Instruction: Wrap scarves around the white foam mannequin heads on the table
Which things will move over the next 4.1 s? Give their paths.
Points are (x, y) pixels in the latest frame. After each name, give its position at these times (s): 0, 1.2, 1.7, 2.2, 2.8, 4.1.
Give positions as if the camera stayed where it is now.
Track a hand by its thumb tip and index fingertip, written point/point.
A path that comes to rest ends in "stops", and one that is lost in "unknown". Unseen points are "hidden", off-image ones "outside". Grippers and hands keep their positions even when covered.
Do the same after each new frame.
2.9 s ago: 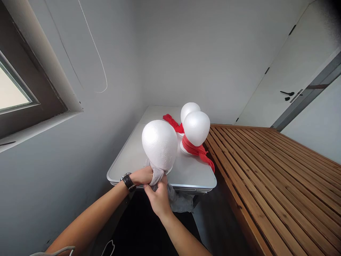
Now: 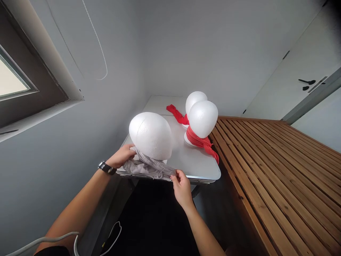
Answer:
white foam mannequin head: (151, 138) (151, 138) (145, 136) (145, 135) (209, 138) (214, 143)
gray scarf: (149, 167) (144, 165) (147, 176) (174, 170) (177, 184) (191, 162)
left hand: (138, 152)/(139, 153) (124, 154)/(125, 154) (150, 188)/(144, 193) (213, 214)/(208, 209) (156, 202)/(162, 189) (162, 160)/(167, 153)
right hand: (172, 174)/(171, 173) (171, 171)/(175, 166) (145, 145)/(151, 115) (137, 147)/(151, 116) (200, 146)/(232, 118) (206, 145)/(233, 125)

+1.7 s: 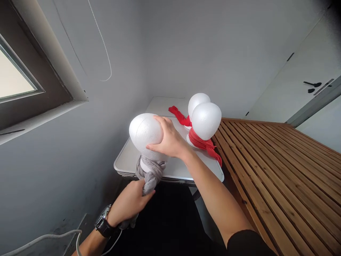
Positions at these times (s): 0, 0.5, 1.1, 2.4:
white foam mannequin head: (148, 137) (148, 136) (213, 140) (218, 146)
gray scarf: (150, 178) (176, 172) (180, 187) (194, 164)
left hand: (153, 190)/(147, 195) (217, 219)/(212, 214) (158, 204)/(165, 191) (165, 162)/(169, 155)
right hand: (149, 147)/(154, 117) (140, 148)/(154, 117) (204, 149)/(238, 120) (211, 148)/(238, 128)

